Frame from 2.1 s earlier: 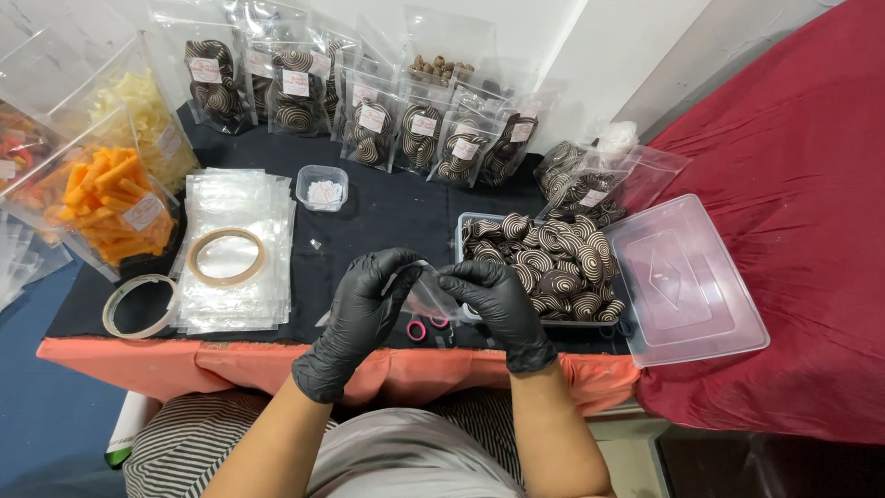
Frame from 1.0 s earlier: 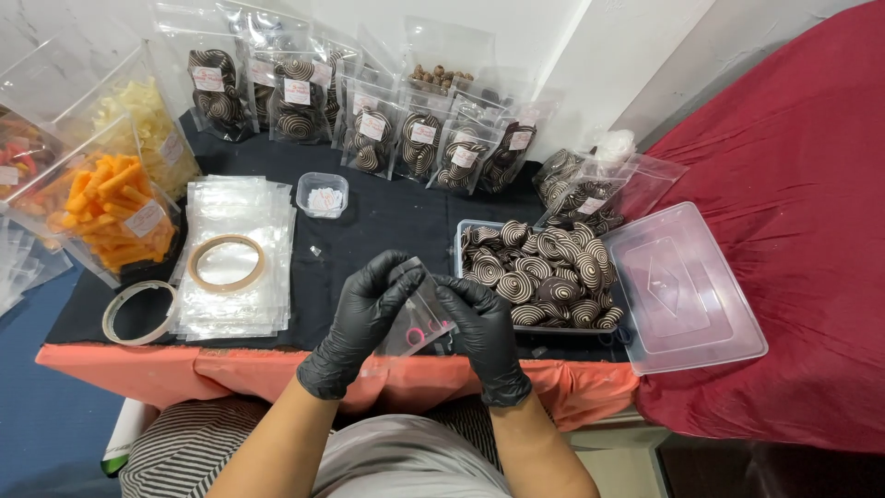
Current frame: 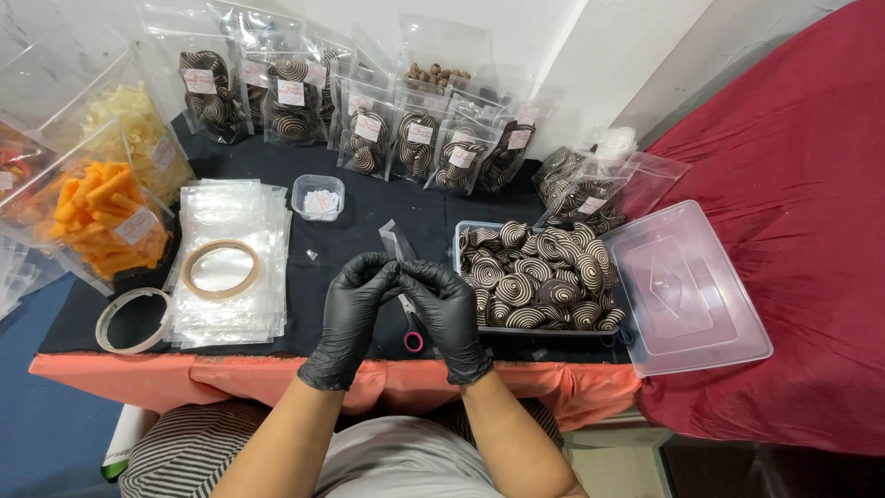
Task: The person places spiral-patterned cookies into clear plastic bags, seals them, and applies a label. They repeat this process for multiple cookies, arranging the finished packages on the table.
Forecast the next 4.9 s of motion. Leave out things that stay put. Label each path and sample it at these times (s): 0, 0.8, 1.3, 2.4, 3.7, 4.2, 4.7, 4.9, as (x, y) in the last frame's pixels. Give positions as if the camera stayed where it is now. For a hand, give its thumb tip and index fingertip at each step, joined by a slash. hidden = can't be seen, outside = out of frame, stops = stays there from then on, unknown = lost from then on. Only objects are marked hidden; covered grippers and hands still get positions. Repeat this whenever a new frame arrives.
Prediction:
clear plastic zip bag: (398, 256) (397, 260) (400, 260) (430, 268) (424, 249) (388, 253) (393, 247) (385, 246)
left hand: (397, 262)/(391, 259) (399, 265)/(395, 267) (397, 266)/(394, 265) (443, 308)/(435, 257) (399, 280)/(398, 273) (406, 269)/(402, 273) (413, 280)/(398, 285) (405, 277)/(393, 268)
right hand: (398, 275)/(405, 261) (403, 279)/(407, 270) (401, 285)/(407, 273) (450, 260)/(446, 266) (408, 287)/(402, 256) (412, 282)/(405, 257) stops

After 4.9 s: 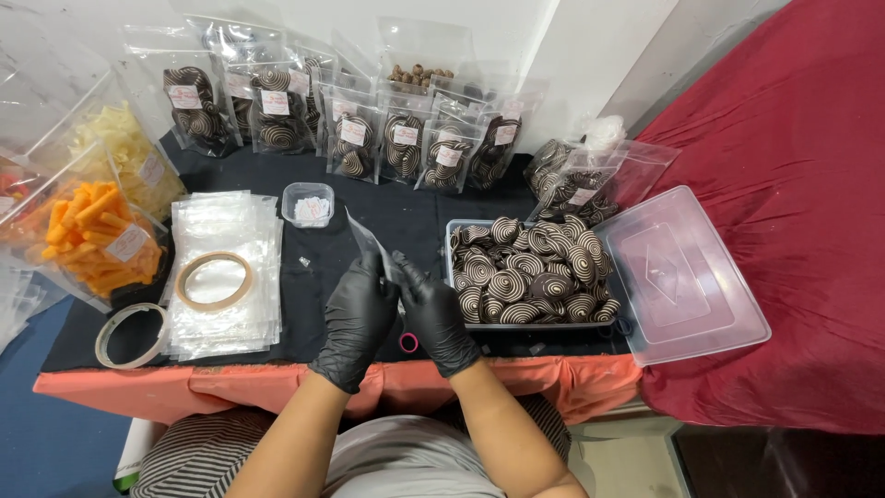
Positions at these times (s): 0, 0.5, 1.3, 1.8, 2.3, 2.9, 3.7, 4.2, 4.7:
clear plastic zip bag: (373, 249) (367, 264) (377, 258) (380, 268) (383, 278) (377, 272) (376, 273) (383, 270) (390, 277)
spiral cookie: (506, 285) (506, 285) (506, 285) (506, 285) (506, 285) (506, 285) (506, 280) (460, 260) (424, 285)
left hand: (394, 278)/(382, 270) (381, 254)/(382, 256) (403, 251)/(381, 247) (364, 241)/(351, 241) (324, 229)/(325, 224) (415, 299)/(429, 263) (418, 292)/(392, 237) (422, 297)/(401, 231) (425, 319)/(416, 240)
right hand: (404, 282)/(394, 258) (400, 283)/(393, 260) (390, 291)/(390, 278) (393, 283)/(386, 277) (394, 301)/(392, 289) (412, 292)/(406, 306) (499, 292)/(499, 266) (477, 268)/(473, 256) (442, 293)/(428, 295)

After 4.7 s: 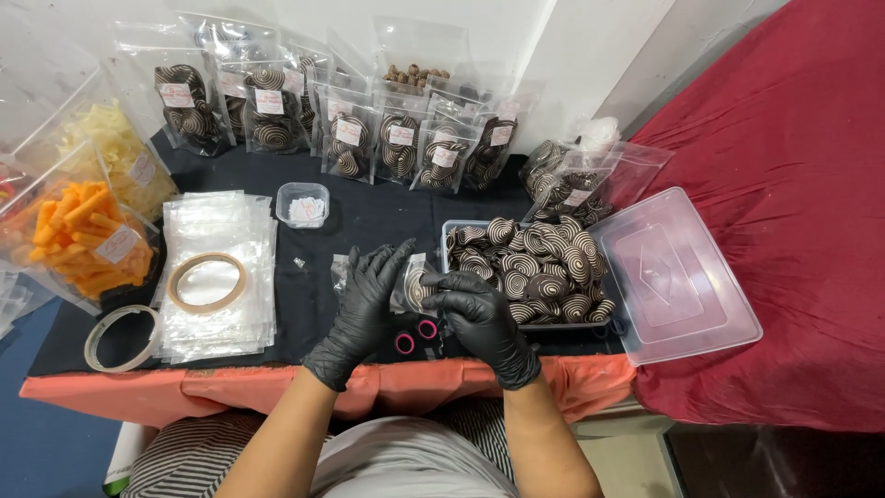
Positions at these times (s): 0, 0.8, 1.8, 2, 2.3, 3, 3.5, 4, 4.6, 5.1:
clear plastic zip bag: (384, 279) (386, 275) (387, 275) (387, 275) (392, 277) (395, 274) (411, 272) (426, 280) (438, 294) (434, 293)
spiral cookie: (419, 288) hidden hidden hidden hidden (361, 281) (376, 282) (388, 278) (395, 292) (391, 291)
dark cookie with small spiral: (549, 286) (546, 290) (542, 291) (542, 281) (461, 264) (423, 284) (429, 279) (424, 285) (434, 301) (431, 300)
left hand: (419, 321)/(410, 242) (421, 312)/(390, 234) (419, 308)/(396, 233) (421, 309)/(397, 234) (426, 315)/(405, 235) (404, 304)/(344, 232) (373, 261)/(363, 246) (382, 256)/(374, 236) (398, 280)/(391, 247) (383, 265)/(381, 250)
right hand: (436, 296)/(423, 298) (544, 288)/(545, 268) (529, 291)/(528, 281) (522, 283)/(523, 274) (473, 271)/(474, 233) (444, 279)/(444, 256) (466, 273)/(464, 266) (466, 289)/(451, 286) (474, 314)/(460, 313) (482, 300)/(481, 315)

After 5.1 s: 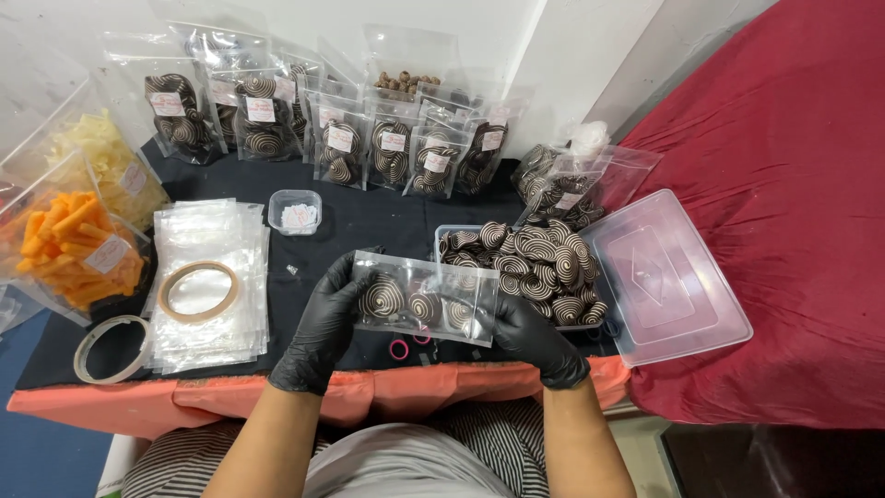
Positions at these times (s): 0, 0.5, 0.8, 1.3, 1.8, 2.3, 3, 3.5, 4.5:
clear plastic zip bag: (425, 299) (430, 306) (424, 299) (407, 295) (395, 279) (397, 278) (393, 273) (386, 283) (411, 274)
spiral cookie: (382, 297) (385, 305) (384, 295) hidden hidden hidden hidden hidden (366, 276)
dark cookie with small spiral: (422, 306) (421, 309) (420, 301) hidden hidden hidden hidden hidden (395, 265)
curled spiral cookie: hidden hidden hidden hidden hidden (527, 236) (439, 256) (396, 289) (414, 288)
left hand: (374, 271)/(372, 257) (386, 279)/(384, 258) (379, 286)/(368, 252) (412, 334)/(408, 247) (394, 316)/(369, 239) (399, 316)/(377, 238) (401, 310)/(376, 237) (400, 316)/(385, 243) (378, 272)/(370, 262)
right hand: (473, 305)/(473, 320) (477, 326)/(470, 336) (465, 306)/(461, 318) (438, 303)/(424, 294) (527, 234)/(523, 215) (530, 230)/(516, 224) (447, 251)/(449, 233) (425, 285)/(418, 273) (454, 292)/(457, 307)

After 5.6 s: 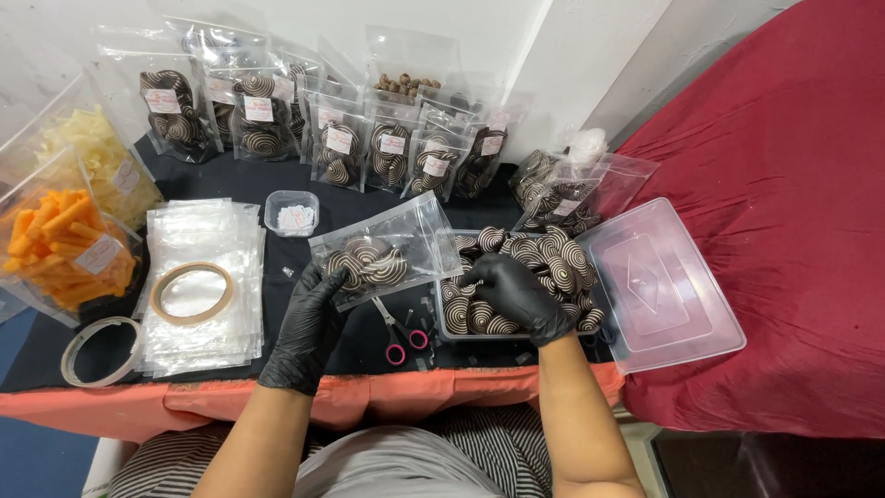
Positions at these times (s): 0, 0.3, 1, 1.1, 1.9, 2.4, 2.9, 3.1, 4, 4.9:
clear plastic zip bag: (386, 252) (382, 254) (387, 265) (388, 267) (398, 276) (399, 278) (399, 269) (401, 267) (419, 310) (409, 339)
spiral cookie: (342, 270) (339, 271) (348, 277) (349, 279) (353, 285) (357, 288) (355, 282) (357, 281) (397, 351) (383, 378)
dark cookie with small spiral: (366, 253) (364, 255) (374, 263) (375, 266) (380, 274) (384, 276) (383, 268) (385, 266) hidden hidden
curled spiral cookie: (386, 270) (383, 272) (393, 280) (395, 281) (396, 290) (401, 291) (401, 283) (403, 283) (422, 328) (416, 354)
round spiral cookie: hidden (467, 283) (482, 250) (478, 253) (441, 273) (452, 268) (444, 271) (447, 271) (436, 295) (422, 316)
left hand: (348, 262)/(344, 250) (344, 265)/(340, 254) (351, 271)/(344, 264) (352, 274)/(345, 267) (362, 282)/(355, 271) (363, 284)/(357, 274) (361, 281)/(356, 271) (364, 278)/(359, 267) (420, 325)/(419, 301) (419, 352)/(407, 345)
right hand: (473, 291)/(465, 284) (470, 304)/(460, 301) (498, 250)/(492, 245) (495, 248)/(493, 239) (465, 279)/(468, 259) (475, 275)/(483, 260) (467, 285)/(482, 263) (461, 291)/(472, 275) (462, 274)/(458, 274) (443, 312)/(444, 303)

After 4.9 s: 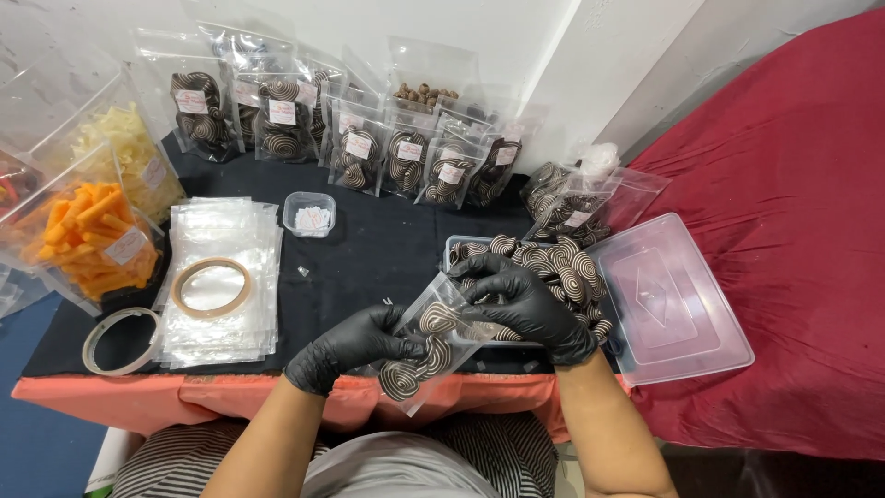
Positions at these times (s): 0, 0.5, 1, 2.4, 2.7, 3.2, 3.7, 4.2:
clear plastic zip bag: (425, 342) (419, 352) (408, 339) (378, 272) (382, 274) (384, 277) (399, 289) (410, 302)
spiral cookie: (398, 379) (391, 389) (379, 372) hidden hidden hidden hidden hidden
curled spiral cookie: (431, 357) (426, 367) (411, 359) (374, 298) (377, 301) (379, 306) (389, 318) (398, 327)
round spiral cookie: (438, 320) (426, 335) (413, 335) (373, 280) (377, 281) (379, 285) (394, 293) (409, 300)
striped spiral cookie: hidden hidden hidden hidden (567, 244) (557, 237) (556, 218) (458, 249)
left hand: (434, 355)/(421, 347) (426, 359)/(423, 351) (421, 352)/(426, 330) (390, 287)/(377, 259) (392, 288)/(381, 261) (395, 291)/(385, 263) (410, 300)/(402, 272) (424, 314)/(420, 284)
right hand: (460, 316)/(461, 308) (446, 327)/(449, 322) (448, 307)/(435, 305) (583, 239)/(581, 232) (562, 245)/(565, 239) (552, 242)/(556, 230) (559, 217)/(568, 201) (460, 245)/(463, 219)

